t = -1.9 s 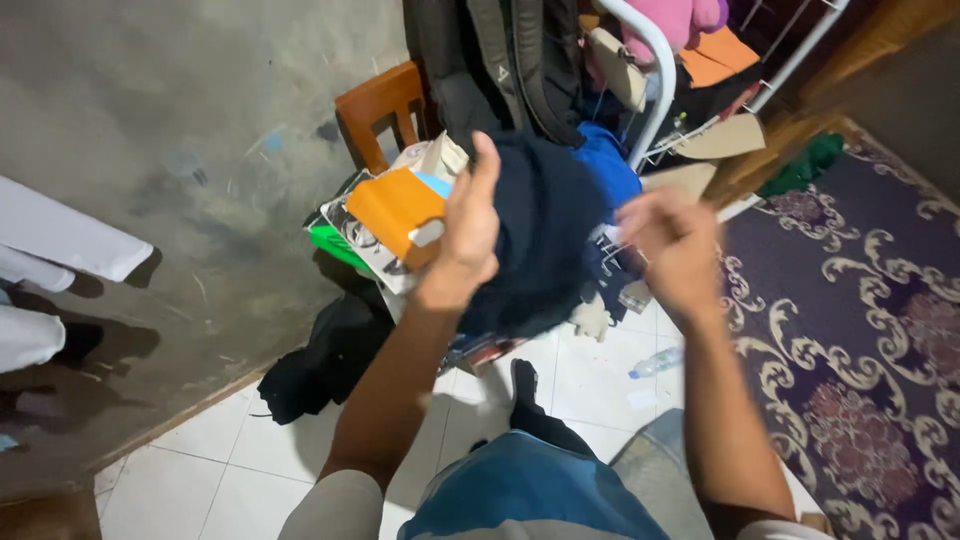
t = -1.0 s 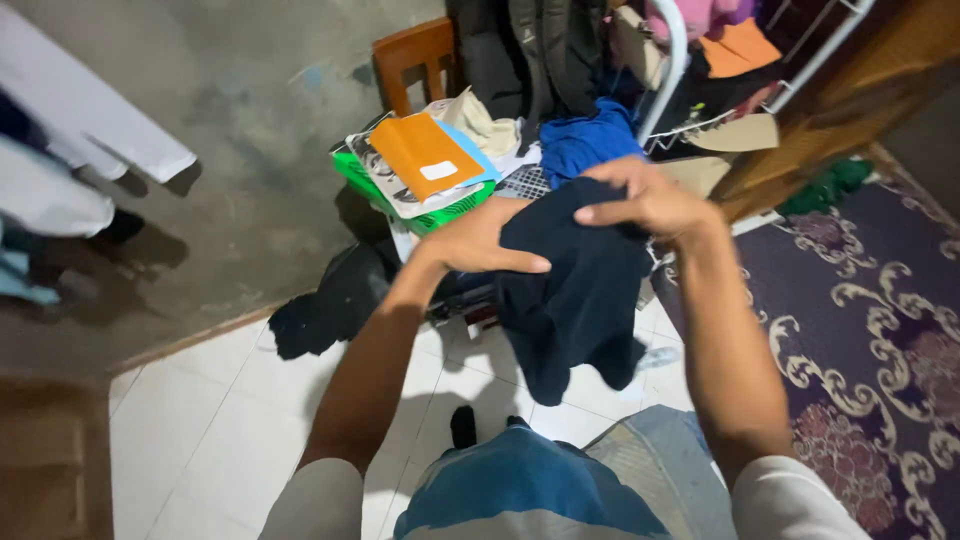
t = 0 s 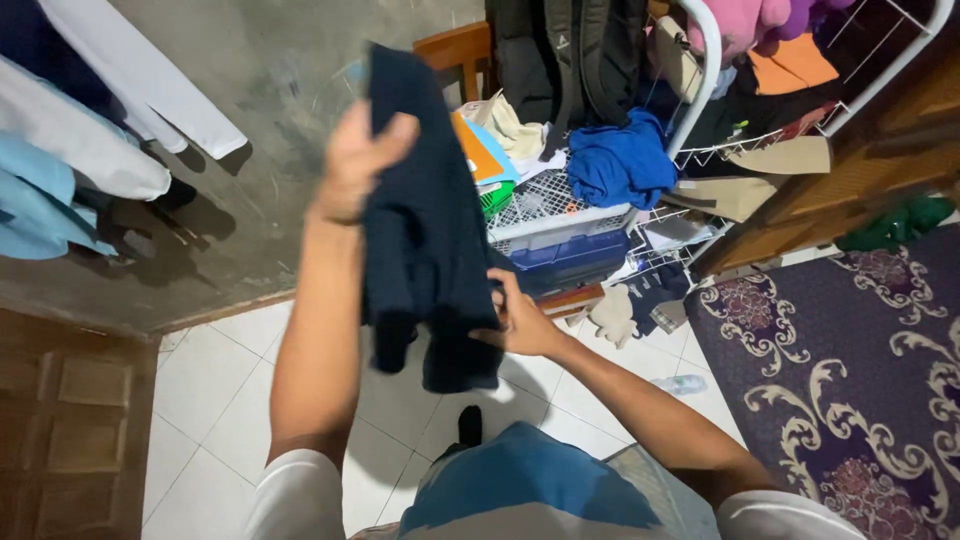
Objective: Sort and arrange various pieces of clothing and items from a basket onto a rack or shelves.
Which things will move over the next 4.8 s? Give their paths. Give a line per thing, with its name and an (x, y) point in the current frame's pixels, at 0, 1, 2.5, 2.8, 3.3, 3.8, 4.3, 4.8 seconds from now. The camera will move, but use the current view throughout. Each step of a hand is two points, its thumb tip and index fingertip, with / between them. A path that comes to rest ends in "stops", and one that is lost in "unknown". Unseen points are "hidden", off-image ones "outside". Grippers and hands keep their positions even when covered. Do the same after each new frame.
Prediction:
dark navy long-sleeved shirt: (425, 225) (404, 276) (379, 237) (392, 248) (417, 232) (444, 162) (412, 121) (409, 109)
left hand: (403, 126)/(394, 102) (379, 206)/(375, 202) (236, 218)/(227, 201) (239, 264)/(249, 251) (220, 198)/(218, 184) (309, 94)/(299, 108) (302, 58)/(313, 62) (383, 23)/(392, 25)
right hand: (479, 337)/(495, 268) (416, 178)/(407, 187) (556, 194)/(564, 180) (590, 206)/(589, 199) (636, 169)/(647, 164) (476, 91)/(469, 87) (330, 159)/(371, 120) (395, 195)/(412, 171)

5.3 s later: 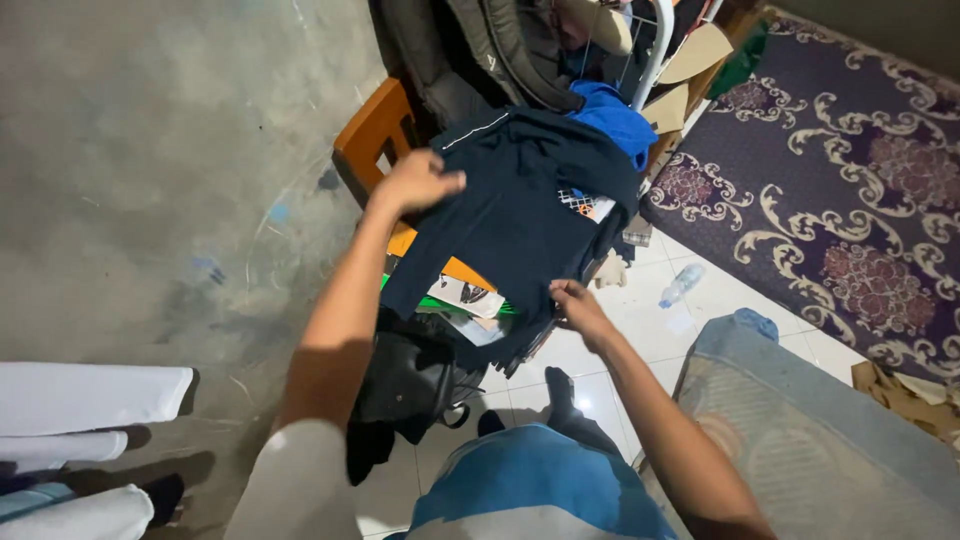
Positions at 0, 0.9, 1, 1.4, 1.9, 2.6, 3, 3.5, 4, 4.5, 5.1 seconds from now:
dark navy long-sleeved shirt: (510, 218) (503, 200) (503, 200) (493, 213) (493, 218) (516, 209) (514, 209) (491, 206) (484, 236) (473, 233) (465, 239)
left hand: (460, 180)/(441, 170) (454, 236)/(436, 223) (480, 237)/(463, 228) (425, 180)/(430, 197) (405, 180)/(399, 185) (492, 148)/(477, 112) (508, 128)/(516, 103) (457, 129)/(466, 120) (432, 147)/(434, 138) (376, 146)/(386, 165) (406, 191)/(412, 171)
right hand: (551, 292)/(548, 286) (559, 253)/(556, 258) (534, 231)/(519, 250) (526, 229)/(528, 239) (601, 315)/(590, 317) (613, 210)/(640, 180) (634, 186)/(641, 186) (558, 230)/(540, 209) (571, 246)/(579, 228) (551, 301)/(559, 285) (399, 321)/(402, 318)

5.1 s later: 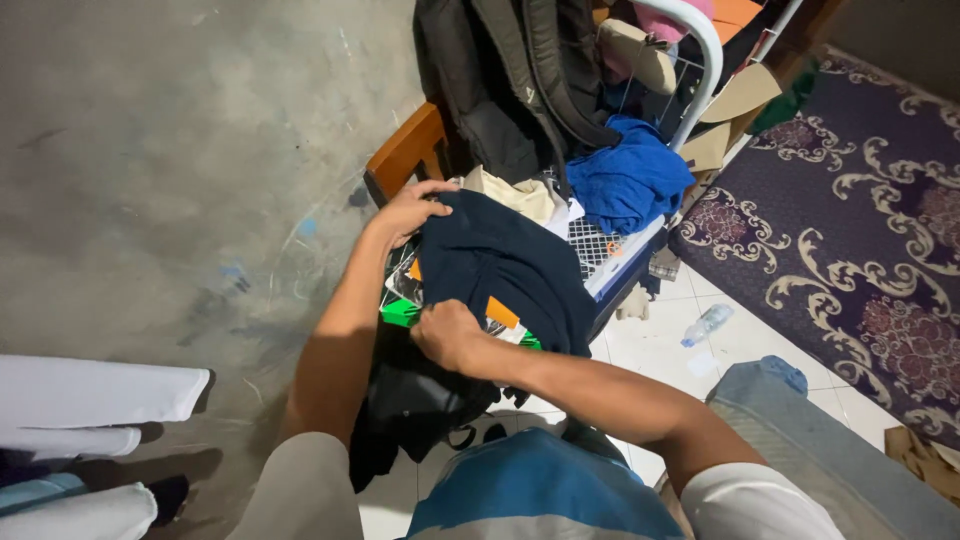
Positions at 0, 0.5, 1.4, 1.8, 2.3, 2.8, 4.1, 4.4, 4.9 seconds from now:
dark navy long-sleeved shirt: (502, 262) (515, 264) (531, 280) (530, 282) (527, 282) (566, 301) (514, 234) (548, 240) (483, 203)
left hand: (448, 211)/(455, 191) (475, 195)/(484, 205) (500, 202)/(486, 200) (509, 221)/(485, 203) (545, 269)/(538, 222) (544, 270)/(551, 214) (570, 303)/(568, 297) (571, 245)/(560, 218) (435, 199)/(481, 188)
right hand: (431, 339)/(433, 336) (562, 254)/(583, 267) (612, 308)/(633, 314) (643, 372)/(637, 365) (580, 328)/(571, 323) (650, 342)/(644, 328) (580, 233)/(571, 243) (608, 243)/(600, 245) (505, 190)/(500, 195)

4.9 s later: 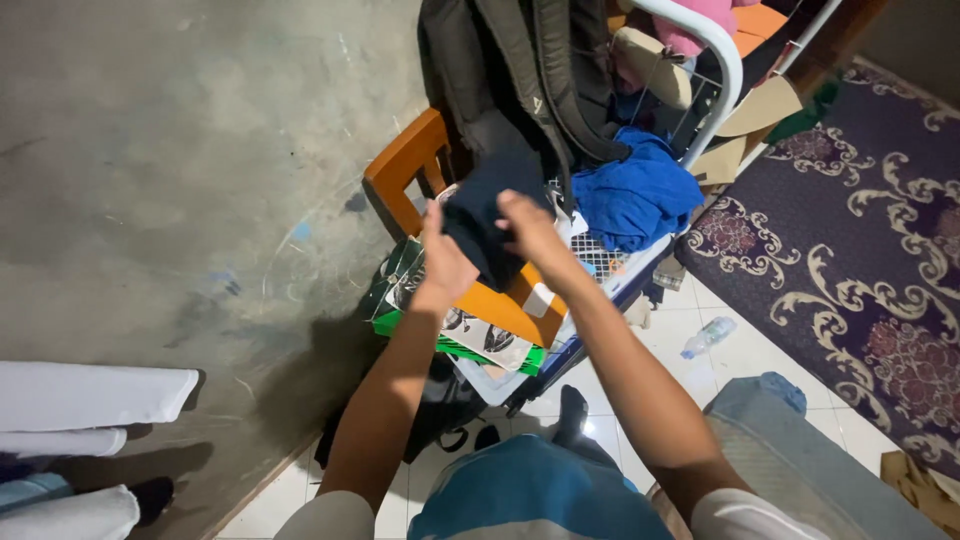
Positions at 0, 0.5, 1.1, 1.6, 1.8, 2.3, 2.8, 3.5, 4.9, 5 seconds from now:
dark navy long-sleeved shirt: (487, 210) (478, 214) (617, 170) (780, 218) (804, 191) (820, 96) (820, 2) (788, 16) (752, 15) (760, 7)
left hand: (439, 204)/(486, 194) (460, 211)/(478, 207) (571, 156)/(568, 144) (756, 169)/(751, 172) (785, 157)/(788, 155) (803, 84)/(792, 74) (838, 1)/outside outside outside outside
right hand: (511, 199)/(506, 202) (511, 219)/(509, 245) (645, 183)/(625, 172) (853, 190)/(808, 182) (879, 147)/(837, 163) (880, 109)/(848, 110) outside (818, 9)/(801, 16) (762, 0)/(760, 13) outside

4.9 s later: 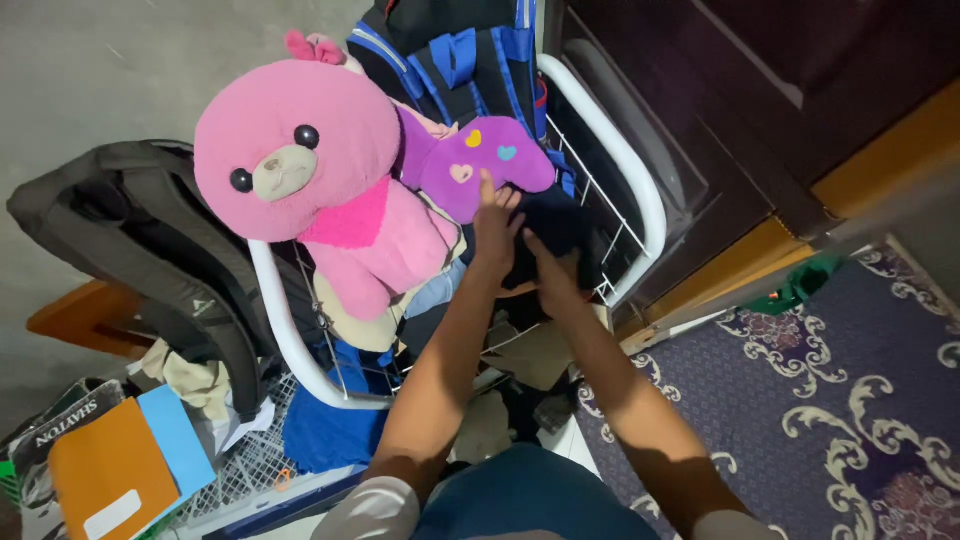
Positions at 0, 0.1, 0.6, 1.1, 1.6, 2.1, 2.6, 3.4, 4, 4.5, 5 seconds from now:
dark navy long-sleeved shirt: (552, 233) (552, 230) (526, 246) (549, 223) (549, 223) (549, 223) hidden hidden hidden hidden hidden
bright blue cloth: (333, 417) (333, 417) (333, 417) (333, 416) (344, 410) outside outside outside outside outside outside
left hand: (489, 184)/(499, 178) (506, 191)/(510, 189) (515, 283)/(497, 238) (384, 446)/(361, 433) (309, 451)/(281, 417) outside outside outside outside outside outside
right hand: (530, 235)/(562, 232) (539, 241)/(590, 227) (511, 230)/(516, 195) (485, 271)/(486, 267) (320, 497)/(334, 429) outside outside outside outside outside outside

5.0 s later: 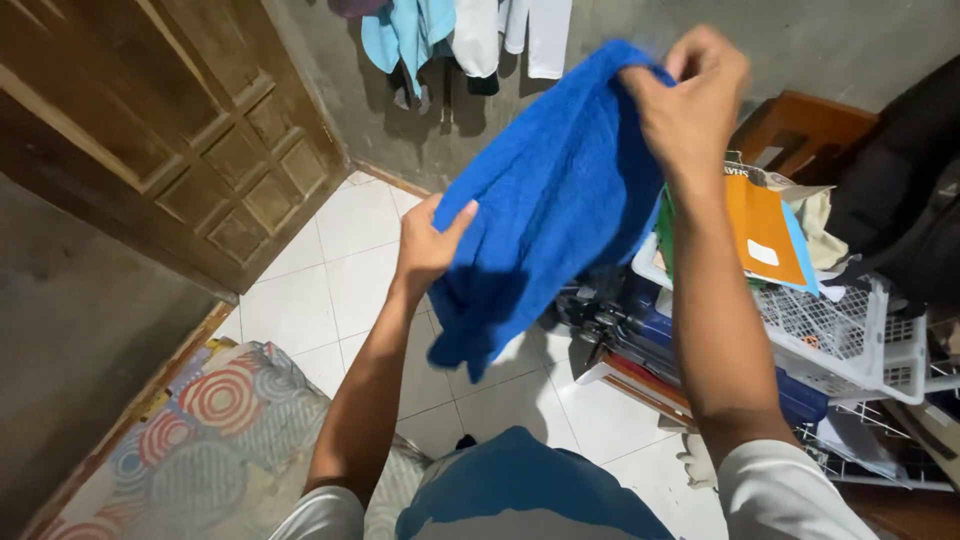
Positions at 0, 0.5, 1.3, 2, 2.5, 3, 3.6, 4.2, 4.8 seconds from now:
bright blue cloth: (543, 202) (462, 272) (503, 248) (640, 165) (555, 191) (612, 169) (498, 216) (429, 246) (477, 260)
left hand: (477, 209)/(454, 199) (463, 188)/(470, 191) (430, 287)/(442, 282) (456, 258)/(468, 268) (283, 221)/(305, 214) (378, 180)/(409, 164) (300, 171)/(315, 151) (215, 180)/(222, 199) (298, 246)/(309, 265)
right hand: (632, 64)/(674, 89) (511, 232)/(477, 236) (500, 121)/(487, 116) (736, 64)/(722, 54) (717, 70)/(706, 69) (951, 21)/(909, 37) (751, 77)/(744, 97) (634, 163)/(633, 161) (631, 142)/(633, 124)

